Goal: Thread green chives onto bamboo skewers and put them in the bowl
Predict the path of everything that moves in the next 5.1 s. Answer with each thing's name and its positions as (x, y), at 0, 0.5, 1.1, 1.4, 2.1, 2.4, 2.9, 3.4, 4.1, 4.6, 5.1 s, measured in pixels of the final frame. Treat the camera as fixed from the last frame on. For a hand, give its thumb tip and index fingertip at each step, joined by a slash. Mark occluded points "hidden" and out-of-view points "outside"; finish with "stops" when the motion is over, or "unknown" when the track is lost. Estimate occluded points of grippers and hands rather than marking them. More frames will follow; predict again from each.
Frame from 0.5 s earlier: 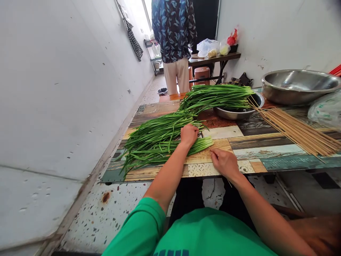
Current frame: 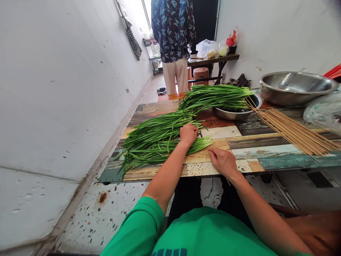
left hand: (196, 131)/(198, 131) (197, 132)/(200, 131) (197, 130)/(199, 129) (196, 129)/(197, 128) (196, 129)/(197, 129) (196, 130)/(197, 129) (197, 132)/(199, 131) (194, 129)/(195, 128) (185, 132)/(187, 130) (192, 129)/(192, 129) (193, 129)/(195, 129)

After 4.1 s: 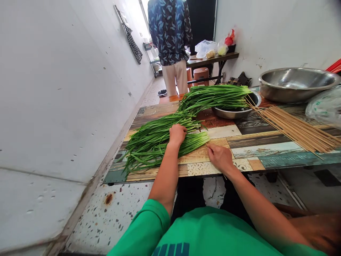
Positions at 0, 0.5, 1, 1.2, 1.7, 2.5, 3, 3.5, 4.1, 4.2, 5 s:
left hand: (185, 133)/(187, 131) (191, 129)/(192, 130) (193, 130)/(195, 130) (192, 130)/(196, 128) (195, 129)/(197, 129) (194, 129)/(197, 130) (197, 132)/(199, 133) (195, 130)/(196, 129) stops

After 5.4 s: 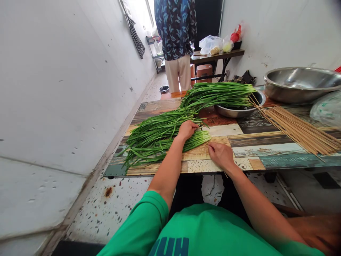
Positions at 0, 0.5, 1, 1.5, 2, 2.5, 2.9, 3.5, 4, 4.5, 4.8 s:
bamboo skewer threaded with chives: (196, 139) (196, 139) (197, 139) (198, 139) (198, 139) (198, 139) (198, 139) (198, 139) (198, 139) (196, 137) (194, 132)
left hand: (195, 129)/(199, 127) (192, 126)/(193, 126) (195, 127)/(196, 127) (196, 127)/(197, 127) (196, 127)/(198, 127) (197, 127)/(198, 127) (196, 127)/(198, 127) (197, 127)/(198, 127) (199, 127)/(199, 128) (199, 122)/(201, 122) (196, 116)/(197, 115)
right hand: (210, 146)/(208, 147) (210, 146)/(208, 146) (210, 147)/(208, 146) (210, 146)/(208, 146) (210, 146)/(208, 145) (211, 146)/(208, 146) (211, 146)/(208, 146) (211, 146)/(208, 146) (210, 145)/(209, 146) (210, 142)/(207, 140) (210, 131)/(208, 131)

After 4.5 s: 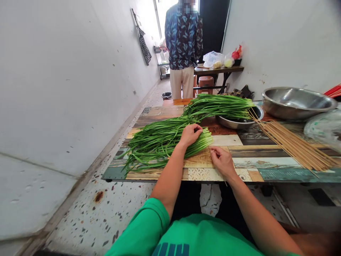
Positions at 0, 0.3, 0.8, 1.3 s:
bamboo skewer threaded with chives: (197, 144) (197, 140) (201, 109) (224, 63)
left hand: (201, 130)/(203, 131) (199, 124)/(200, 124) (180, 131)/(181, 137) (182, 136)/(183, 138)
right hand: (211, 151)/(208, 148) (213, 140)/(210, 140) (232, 96)/(226, 96) (272, 39)/(265, 38)

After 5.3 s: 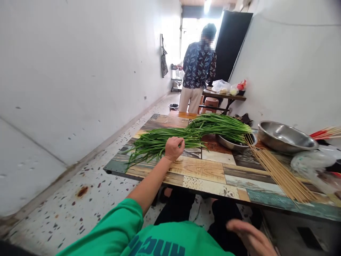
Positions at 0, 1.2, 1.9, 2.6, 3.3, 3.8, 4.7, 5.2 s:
pile of loose green chives: (159, 142) (159, 142) (157, 145) (162, 142) (168, 145) (177, 144) (167, 140) (167, 139)
bare bamboo skewer: hidden hidden hidden hidden (256, 188) (233, 170) (227, 174) (222, 179)

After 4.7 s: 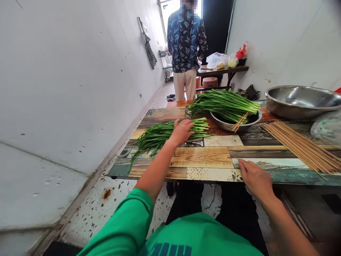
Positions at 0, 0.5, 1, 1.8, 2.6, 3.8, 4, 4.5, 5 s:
pile of loose green chives: (168, 134) (170, 132) (178, 132) hidden (177, 134) (177, 129) stops
bare bamboo skewer: (234, 158) (228, 165) (231, 165) (228, 169) (209, 127) (216, 131) (216, 129) (218, 124) (221, 154)
single green chive stalk: hidden hidden hidden hidden hidden hidden (193, 131) (158, 79) (170, 153)
left hand: (193, 133)/(194, 125) (190, 134)/(187, 119) (184, 135)/(184, 124) unknown
right hand: (241, 163)/(237, 161) (226, 167)/(218, 164) (230, 166)/(223, 166) (226, 168)/(218, 163) (210, 133)/(207, 129) (218, 134)/(213, 131) (217, 133)/(213, 130) (219, 127)/(215, 126) (219, 149)/(215, 146)

